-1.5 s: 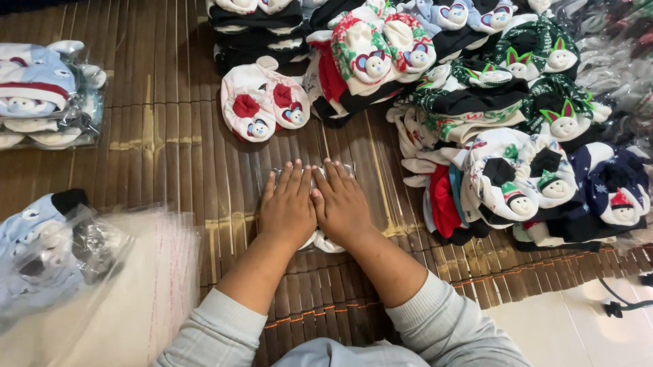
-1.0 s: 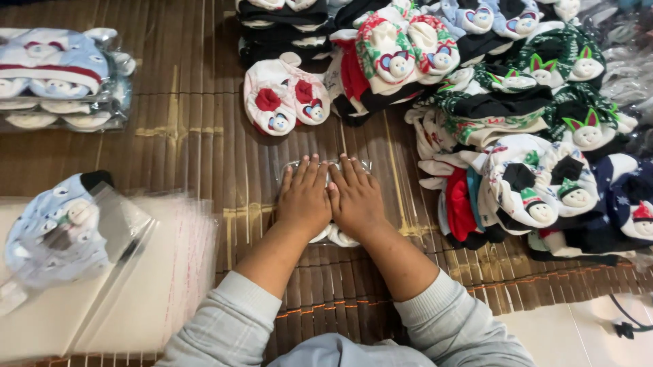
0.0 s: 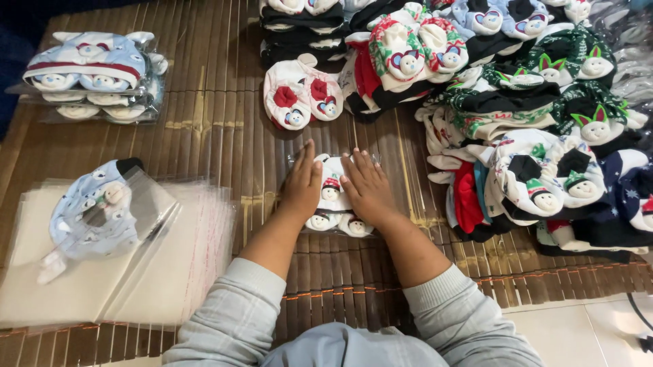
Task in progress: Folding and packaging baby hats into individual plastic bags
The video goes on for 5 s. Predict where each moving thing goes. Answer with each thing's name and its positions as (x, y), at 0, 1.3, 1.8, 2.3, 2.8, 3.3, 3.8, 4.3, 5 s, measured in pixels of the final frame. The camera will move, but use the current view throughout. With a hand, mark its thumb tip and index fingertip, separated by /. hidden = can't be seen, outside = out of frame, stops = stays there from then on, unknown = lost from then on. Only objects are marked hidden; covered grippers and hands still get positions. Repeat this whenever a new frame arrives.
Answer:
bagged white dotted hat set: (333, 193) (336, 193) (332, 202) (335, 210) (340, 234) (335, 213) (335, 213) (327, 209) (102, 52)
left hand: (319, 164)/(311, 141) (334, 201)/(329, 172) (278, 204)/(269, 209) (292, 205)/(317, 217) (307, 231)/(310, 224) (296, 216)/(297, 206) (295, 218)/(291, 209) (285, 212)/(289, 204) (32, 36)/(31, 29)
right hand: (342, 178)/(345, 157) (337, 199)/(334, 174) (330, 255)/(318, 208) (329, 256)/(322, 216) (330, 293)/(331, 244) (390, 213)/(382, 217) (379, 222)/(384, 213) (377, 211)/(376, 201) (363, 226)/(362, 216)

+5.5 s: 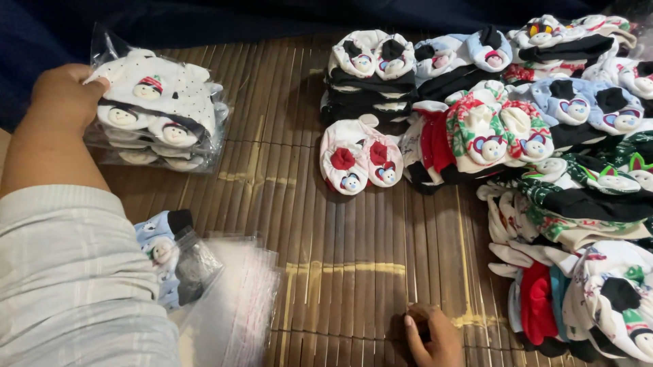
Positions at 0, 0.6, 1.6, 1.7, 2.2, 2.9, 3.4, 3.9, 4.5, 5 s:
bagged white dotted hat set: (155, 98) (183, 96) (159, 99) stops
white-pink hat with red brim: (364, 131) (364, 131) (364, 131) (364, 131) (367, 130) (392, 246) (389, 251) (386, 267) (386, 267) (382, 260)
white-pink bootie with red cuff: (344, 165) (344, 165) (344, 165) (344, 165) (350, 162) (368, 273) (371, 280) (319, 248) (315, 257) (314, 265)
white-pink bootie with red cuff: (383, 160) (383, 160) (383, 160) (383, 160) (384, 161) (426, 297) (418, 296) (486, 266) (473, 291) (479, 303)
left hand: (98, 85)/(91, 76) (183, 85)/(167, 61) (277, 122)/(270, 90) (315, 145)/(300, 124) (348, 169)/(331, 162) (359, 278)/(345, 259) (363, 312)/(380, 275) (316, 275)/(321, 242) (324, 289)/(317, 258) (366, 295)/(363, 268)
right hand: (408, 323)/(411, 309) (403, 322)/(405, 308) (408, 323)/(410, 311) (409, 322)/(412, 310) (411, 325)/(415, 313) (408, 325)/(413, 303) (416, 314)/(400, 289) (482, 290)/(477, 257) (416, 306)/(418, 276) (404, 292)/(404, 286)

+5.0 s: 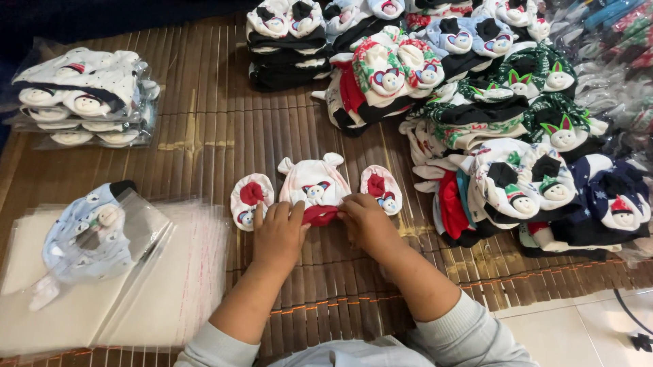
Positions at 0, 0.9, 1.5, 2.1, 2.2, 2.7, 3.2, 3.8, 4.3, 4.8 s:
white-pink hat with red brim: (315, 191) (327, 218) (325, 169) (319, 193) stops
left hand: (309, 226)/(301, 202) (296, 232)/(303, 220) (283, 187)/(291, 169) (300, 213)/(309, 191) (302, 215)/(309, 188) (304, 203)/(306, 198) (307, 211)/(316, 194) (311, 214)/(315, 208) (301, 221)/(307, 215) (315, 213)/(315, 184)
right hand: (339, 215)/(338, 210) (360, 228)/(353, 216) (371, 170)/(350, 155) (344, 228)/(325, 192) (338, 220)/(318, 191) (334, 210)/(322, 200) (338, 210)/(327, 198) (337, 222)/(331, 214) (338, 227)/(341, 227) (322, 213)/(321, 192)

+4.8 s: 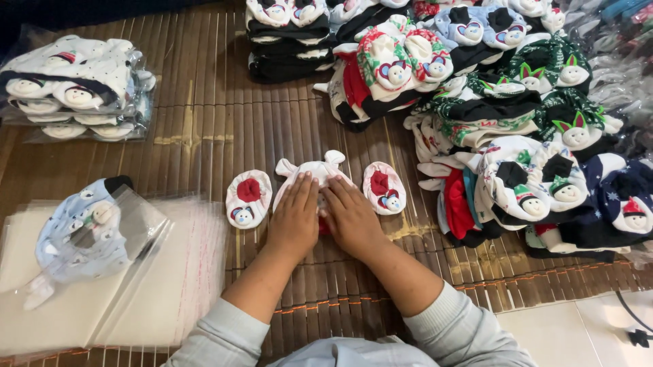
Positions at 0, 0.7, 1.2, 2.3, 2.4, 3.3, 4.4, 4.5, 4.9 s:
white-pink bootie with red cuff: (384, 188) (389, 180) (386, 182) (325, 214) (328, 216) hidden (348, 222) stops
left hand: (316, 209)/(316, 180) (317, 210)/(313, 180) (317, 229)/(328, 195) (312, 204)/(324, 187) (312, 205)/(322, 186) (328, 206)/(338, 188) (309, 218)/(317, 198) (306, 219)/(314, 201) (306, 221)/(302, 224)
right hand: (323, 210)/(322, 188) (347, 214)/(346, 184) (378, 213)/(373, 185) (330, 236)/(310, 223) (328, 238)/(309, 224) (343, 226)/(339, 212) (365, 210)/(364, 204) (368, 210)/(365, 205) (366, 210)/(370, 213)

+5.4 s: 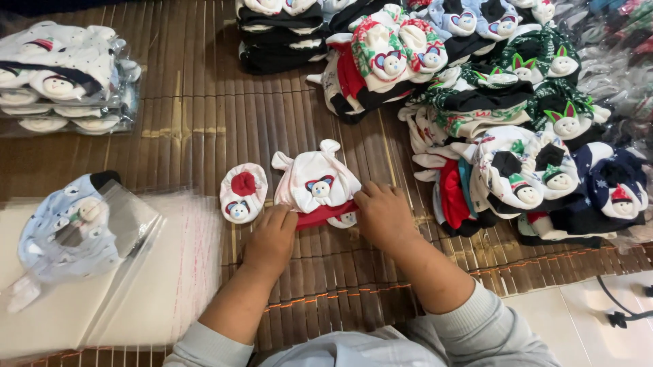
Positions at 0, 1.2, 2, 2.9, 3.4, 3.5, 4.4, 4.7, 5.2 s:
white-pink bootie with red cuff: (243, 193) (315, 165) (356, 185) (308, 202) hidden hidden hidden (304, 220) (304, 220)
left hand: (294, 218)/(294, 217) (282, 217)/(285, 201) (295, 220)/(299, 204) (284, 194)/(288, 181) (289, 205)/(290, 191) (288, 205)/(288, 193) (285, 209)/(283, 198) (289, 216)/(275, 200) (283, 215)/(276, 193)
right hand: (359, 211)/(359, 201) (300, 216)/(292, 183) (352, 216)/(346, 189) (302, 226)/(292, 204) (295, 236)/(298, 215) (297, 231)/(296, 213) (296, 229)/(296, 214) (332, 211)/(327, 203) (351, 211)/(348, 197)

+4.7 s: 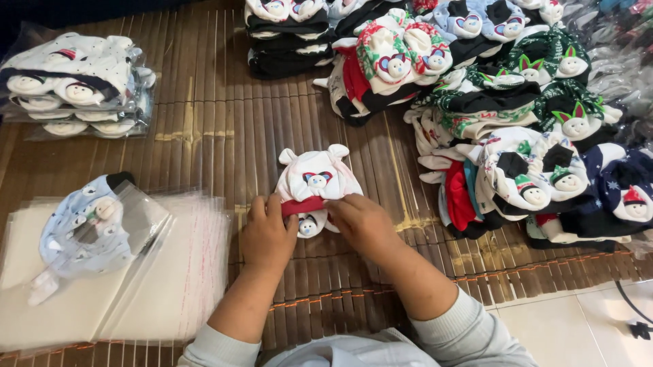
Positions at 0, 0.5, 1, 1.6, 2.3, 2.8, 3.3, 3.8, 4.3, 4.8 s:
left hand: (291, 219)/(277, 203) (285, 218)/(278, 196) (285, 215)/(288, 204) (280, 212)/(283, 205) (298, 189)/(292, 172) (311, 183)/(300, 153) (310, 184)/(297, 155) (311, 200)/(283, 167) (303, 207)/(277, 175) (297, 221)/(269, 194)
right hand: (333, 214)/(328, 206) (353, 214)/(350, 200) (353, 210)/(350, 201) (359, 209)/(353, 201) (357, 188)/(357, 179) (317, 184)/(314, 158) (318, 188)/(316, 159) (340, 190)/(345, 162) (341, 191)/(354, 165) (351, 197)/(362, 190)

